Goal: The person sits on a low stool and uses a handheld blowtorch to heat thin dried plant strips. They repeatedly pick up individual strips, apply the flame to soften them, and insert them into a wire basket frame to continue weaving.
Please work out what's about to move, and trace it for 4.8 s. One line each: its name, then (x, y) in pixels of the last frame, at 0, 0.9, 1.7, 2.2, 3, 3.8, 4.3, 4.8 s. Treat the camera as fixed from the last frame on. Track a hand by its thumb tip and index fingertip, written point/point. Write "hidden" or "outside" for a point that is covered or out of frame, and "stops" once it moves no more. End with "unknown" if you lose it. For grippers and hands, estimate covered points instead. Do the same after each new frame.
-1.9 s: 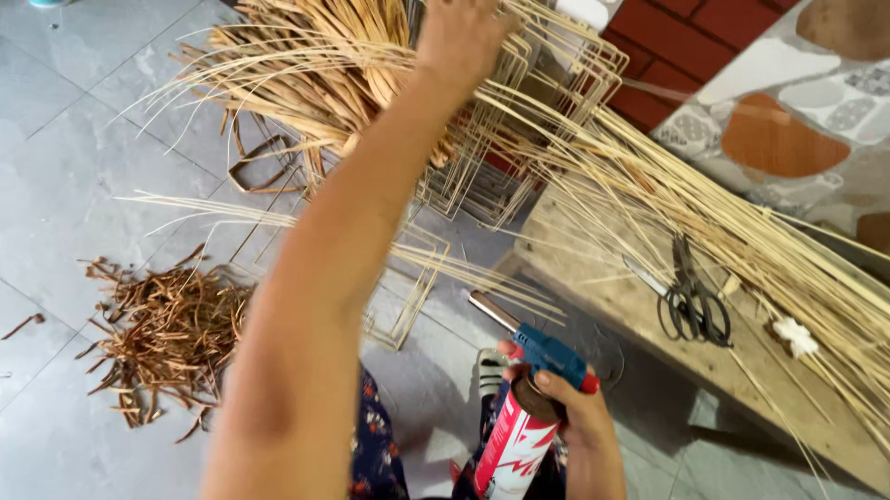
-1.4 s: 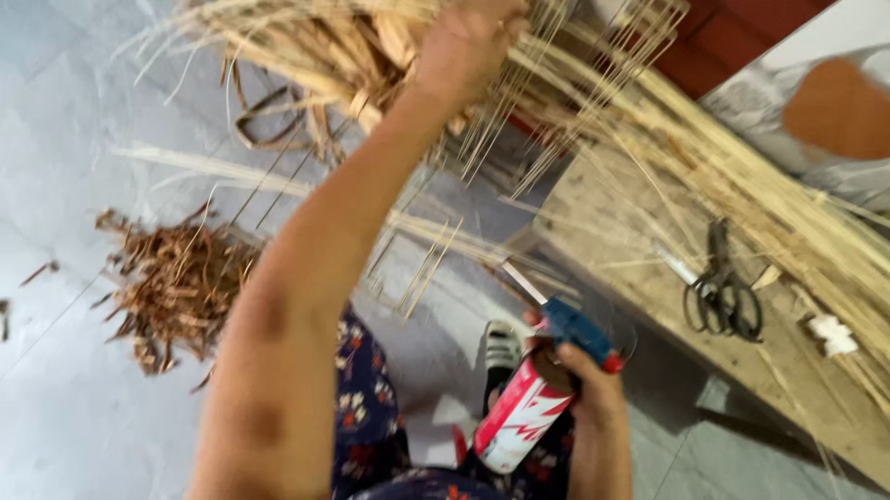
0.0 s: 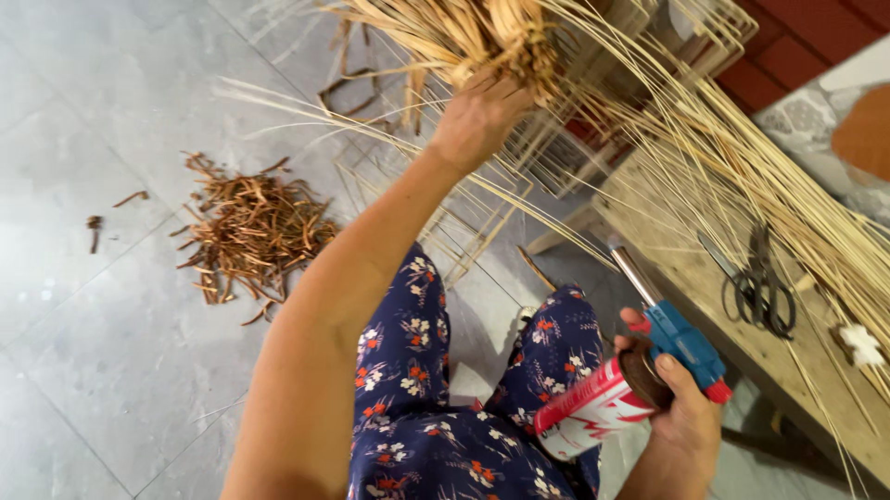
blue blowtorch on red and white gas canister: (636, 378) (657, 405) (649, 396) (650, 393) (697, 383) (727, 384) (694, 394) (670, 410)
thin pale dried plant strip: (424, 147) hidden (435, 311) (470, 298) (468, 310) (474, 313) (475, 312) (500, 308)
left hand: (522, 111)/(527, 107) (673, 60)/(681, 51) (508, 290)/(505, 272) (501, 293)/(512, 289) (482, 311)/(494, 309) (485, 318)/(498, 314) (489, 315)/(503, 312) (515, 308)/(530, 304)
right hand: (665, 360)/(653, 316) (689, 393)/(675, 339) (661, 378)/(654, 339) (659, 369)/(654, 335) (715, 361)/(718, 328) (753, 361)/(754, 328) (712, 374)/(710, 336) (679, 395)/(672, 351)

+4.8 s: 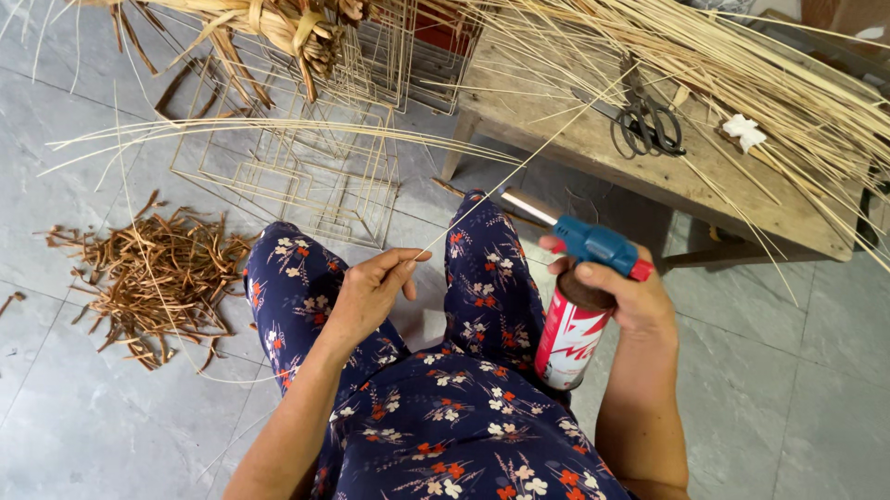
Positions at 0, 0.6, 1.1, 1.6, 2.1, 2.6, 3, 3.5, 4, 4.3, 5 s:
blue blowtorch on red and white gas canister: (584, 290) (596, 271) (585, 274) (549, 277) (573, 237) (549, 286) (561, 276) (527, 301) (561, 258) (566, 263) (598, 301)
thin pale dried plant strip: (399, 271) (413, 242) (379, 283) (368, 274) (376, 283) (384, 268) (374, 297) (375, 271) (379, 272) (418, 252) (445, 315)
left hand: (412, 264)/(427, 253) (452, 217)/(454, 208) (410, 264)/(406, 255) (391, 263)/(395, 255) (394, 272)/(400, 262) (418, 262)/(412, 236) (379, 319)/(374, 289) (376, 276)/(380, 274) (382, 279)/(385, 278) (428, 254)/(430, 246) (442, 323)/(433, 281)
right hand: (583, 274)/(568, 234) (601, 245)/(592, 213) (582, 253)/(573, 219) (538, 258)/(523, 231) (567, 204)/(556, 184) (539, 267)/(519, 240) (551, 255)/(534, 231) (512, 284)/(492, 256) (554, 233)/(540, 207) (565, 239)/(550, 208) (603, 283)/(586, 244)

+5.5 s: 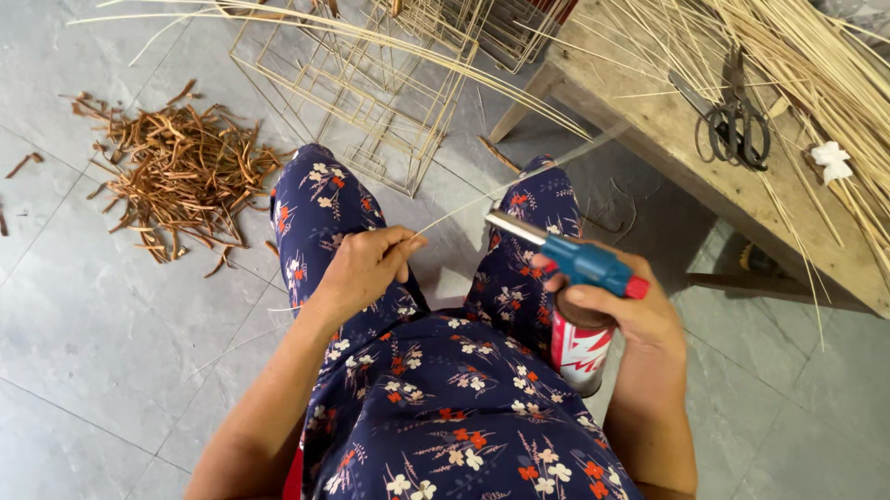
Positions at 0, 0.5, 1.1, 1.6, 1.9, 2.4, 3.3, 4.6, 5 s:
blue blowtorch on red and white gas canister: (583, 306) (609, 272) (618, 287) (601, 291) (604, 286) (557, 300) (581, 263) (570, 265) (554, 279)
thin pale dried plant strip: (420, 232) (427, 234) (470, 236) (487, 258) (476, 259) (422, 222) (458, 181) (432, 217) (433, 202)
left hand: (414, 245)/(419, 245) (419, 246)/(428, 245) (455, 249)/(463, 244) (448, 265)/(443, 221) (404, 305)/(410, 286) (405, 245)/(408, 254) (395, 247)/(404, 242) (370, 242)/(381, 240) (371, 231)/(383, 229)
right hand: (574, 294)/(558, 255) (604, 250)/(592, 219) (619, 272)/(603, 229) (600, 274)/(585, 237) (605, 268)/(588, 232) (542, 284)/(526, 241) (577, 236)/(561, 208) (565, 248)/(543, 203) (546, 266)/(525, 227)

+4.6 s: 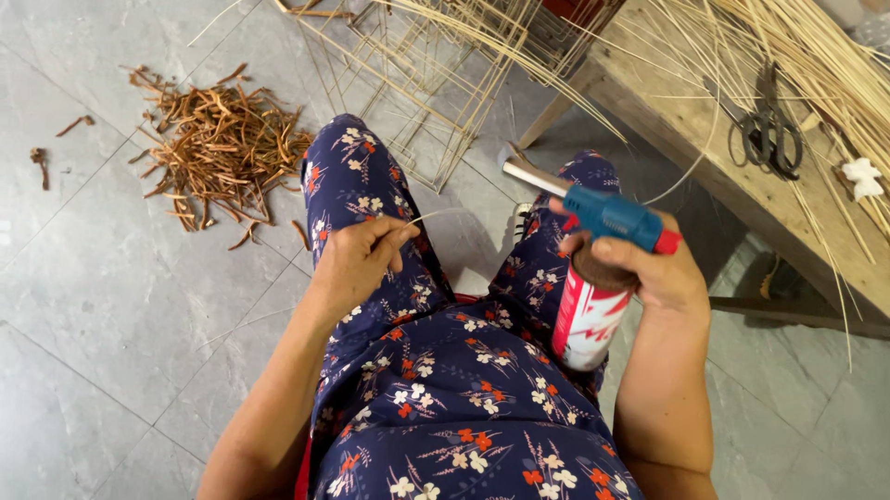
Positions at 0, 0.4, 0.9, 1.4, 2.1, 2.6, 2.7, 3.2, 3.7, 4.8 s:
blue blowtorch on red and white gas canister: (602, 269) (584, 283) (594, 293) (671, 288) (671, 283) (670, 287) (662, 290) (605, 282) (610, 271) (592, 257)
thin pale dried plant strip: (466, 212) (468, 198) (470, 189) (347, 153) (180, 280) (444, 165) (470, 152) (460, 185) (407, 219) (329, 211)
left hand: (403, 232)/(414, 231) (406, 221)/(417, 221) (411, 213)/(422, 213) (285, 164)/(280, 166) (157, 141)/(162, 130) (449, 148)/(464, 134) (468, 153)/(483, 143) (450, 190)/(459, 184) (398, 224)/(407, 221) (326, 234)/(320, 217)
right hand: (599, 252)/(580, 206) (578, 269)/(559, 230) (583, 279)/(565, 236) (674, 266)/(661, 223) (679, 265)/(664, 220) (685, 273)/(678, 218) (672, 276)/(667, 217) (604, 265)/(593, 212) (608, 252)/(590, 215) (589, 236)/(573, 206)

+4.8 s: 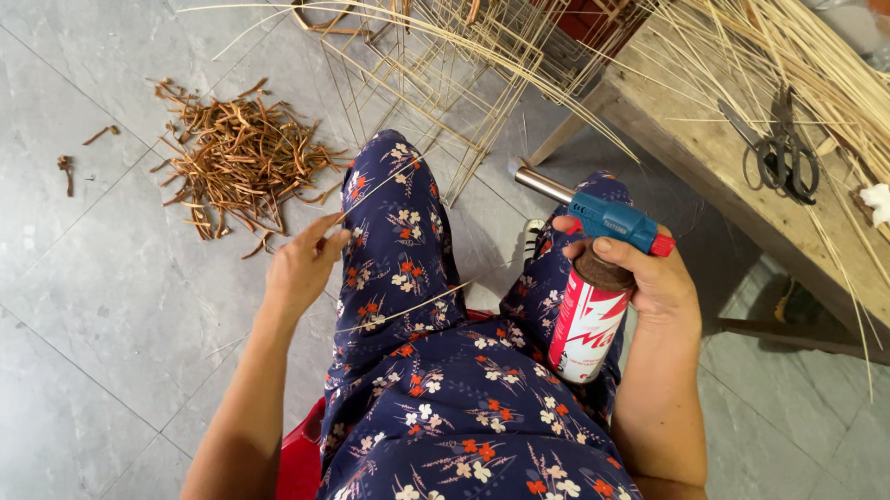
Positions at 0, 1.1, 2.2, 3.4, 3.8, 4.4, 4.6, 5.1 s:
blue blowtorch on red and white gas canister: (602, 269) (553, 216) (617, 188) (676, 235) (687, 231) (683, 220) (678, 222) (636, 221)
thin pale dried plant strip: (342, 217) (369, 157) (345, 265) hidden hidden outside stops
left hand: (339, 239)/(334, 222) (368, 175)/(374, 158) (345, 148)/(363, 158) unknown
right hand: (600, 248)/(585, 218) (555, 197)/(537, 159) (642, 156)/(629, 124) (717, 213)/(683, 184) (709, 203)/(684, 184) (728, 191)/(702, 169) (718, 196)/(692, 167) (662, 200)/(642, 167)

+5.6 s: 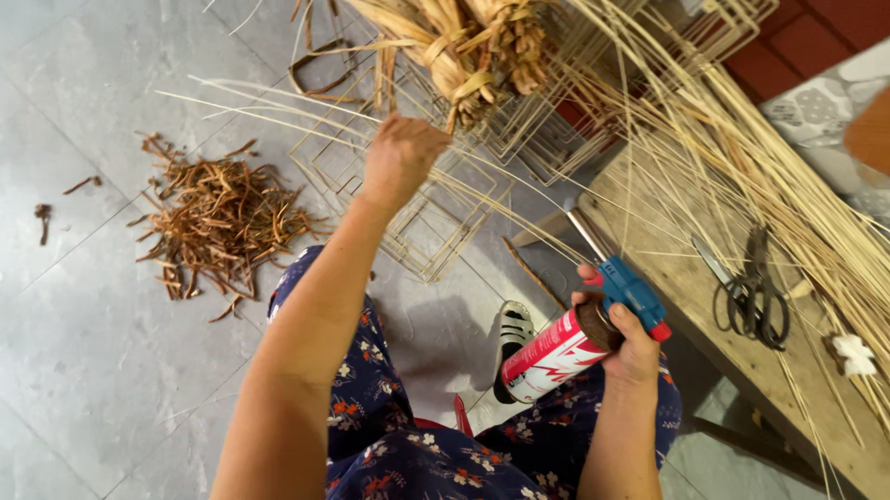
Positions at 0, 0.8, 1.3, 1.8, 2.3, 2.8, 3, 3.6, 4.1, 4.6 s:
blue blowtorch on red and white gas canister: (591, 328) (605, 327) (598, 335) (638, 392) (635, 406) (635, 423) (631, 426) (620, 414) (665, 398) (711, 367)
thin pale dried plant strip: (424, 137) outside (432, 261) (463, 263) (463, 234) (461, 230) (486, 242) (514, 274) (532, 278) (554, 285)
left hand: (441, 146)/(447, 143) (149, 48)/(170, 23) (312, 354)/(329, 316) (383, 320)/(391, 318) (358, 328)/(371, 313) (403, 324)/(421, 297) (395, 346)/(411, 315) (390, 370)/(407, 340) (389, 380)/(407, 350) (385, 383)/(404, 356)
right hand: (617, 310)/(607, 270) (634, 311)/(621, 269) (633, 321)/(616, 278) (685, 389)/(662, 332) (672, 405)/(653, 344) (661, 417)/(656, 356) (654, 420)/(651, 359) (632, 403)/(624, 349) (690, 385)/(689, 332) (748, 352)/(750, 303)

